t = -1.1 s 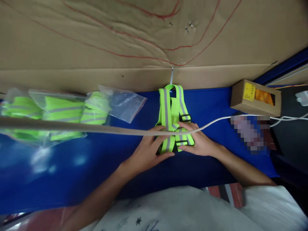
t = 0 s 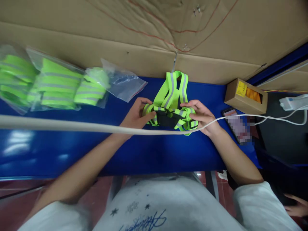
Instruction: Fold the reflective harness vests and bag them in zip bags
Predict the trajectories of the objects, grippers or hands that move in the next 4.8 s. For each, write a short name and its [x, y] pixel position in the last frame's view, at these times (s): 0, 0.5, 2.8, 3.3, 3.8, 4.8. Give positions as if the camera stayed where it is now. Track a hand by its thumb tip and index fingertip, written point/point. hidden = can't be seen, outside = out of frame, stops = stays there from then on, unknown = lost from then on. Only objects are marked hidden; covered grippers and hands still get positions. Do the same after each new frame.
neon green reflective harness vest: [172, 108] [176, 107] [132, 157] [124, 158] [122, 137] [160, 125]
left hand: [157, 113]/[151, 105] [165, 126]/[168, 114] unknown
right hand: [187, 117]/[187, 107] [184, 115]/[181, 107] [142, 139]/[136, 129] [147, 129]/[133, 136] [172, 140]/[161, 133] [164, 106]/[170, 101]

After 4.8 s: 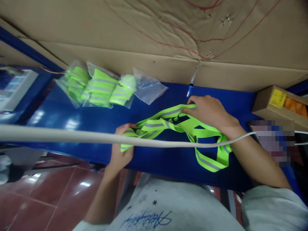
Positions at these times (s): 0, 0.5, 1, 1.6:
neon green reflective harness vest: [176, 128] [148, 128] [166, 117] [191, 109]
left hand: [137, 140]/[128, 127] [110, 123]/[103, 112] [120, 113]/[108, 94] [173, 125]/[172, 106]
right hand: [181, 110]/[187, 106] [194, 136]/[184, 123] [225, 109]/[218, 110] [180, 124]/[182, 108]

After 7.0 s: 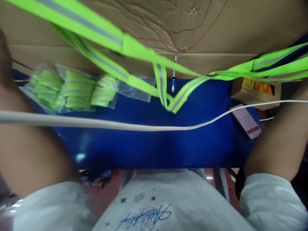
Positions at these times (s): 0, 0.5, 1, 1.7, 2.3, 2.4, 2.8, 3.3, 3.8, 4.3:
neon green reflective harness vest: hidden [173, 102] [171, 100] [179, 104] [179, 104] [178, 104] [178, 104] [177, 105] [177, 106] [177, 108]

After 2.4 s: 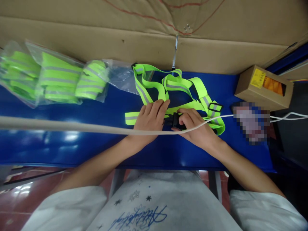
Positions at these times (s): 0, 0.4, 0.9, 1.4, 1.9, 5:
neon green reflective harness vest: [177, 101] [176, 100] [174, 103] [174, 104] [175, 105] [141, 30]
left hand: [160, 116]/[168, 101] [160, 115]/[168, 100] [164, 118]/[179, 108] [172, 127]/[185, 117] [174, 132]/[193, 121] unknown
right hand: [175, 126]/[179, 126] [174, 128]/[182, 127] [182, 126]/[187, 132] [178, 127]/[182, 133] [181, 121]/[178, 126] [154, 109]/[153, 83]

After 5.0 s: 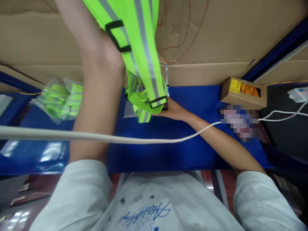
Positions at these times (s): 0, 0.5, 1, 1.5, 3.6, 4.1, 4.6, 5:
neon green reflective harness vest: [140, 64] [117, 87] [129, 117] [150, 121] [156, 125] [156, 129] [159, 126] [158, 127]
right hand: [152, 116]/[150, 97] [190, 87]/[187, 91] [191, 96]/[196, 91] [195, 101]/[198, 86] [155, 128]/[149, 111] [174, 133]/[170, 126] [168, 125]/[169, 125] [173, 128]/[169, 110]

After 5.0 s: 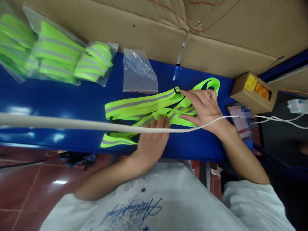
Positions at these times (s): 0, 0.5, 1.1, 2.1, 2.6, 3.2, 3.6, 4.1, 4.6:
neon green reflective harness vest: [161, 112] [162, 112] [161, 109] [159, 115] [161, 116] [162, 116] [160, 117] [161, 117] [165, 117]
left hand: [162, 128]/[167, 119] [167, 127]/[166, 117] [152, 123]/[162, 111] [167, 129]/[175, 123] [176, 118]/[177, 118] [167, 117]/[165, 118] [170, 125]/[172, 127] [178, 136]/[179, 140] [181, 131]/[188, 134]
right hand: [179, 116]/[179, 95] [197, 114]/[194, 108] [219, 107]/[212, 97] [194, 112]/[187, 103] [195, 116]/[188, 109] [208, 112]/[201, 106] [217, 103]/[216, 97] [215, 99]/[217, 88] [217, 106]/[209, 101]

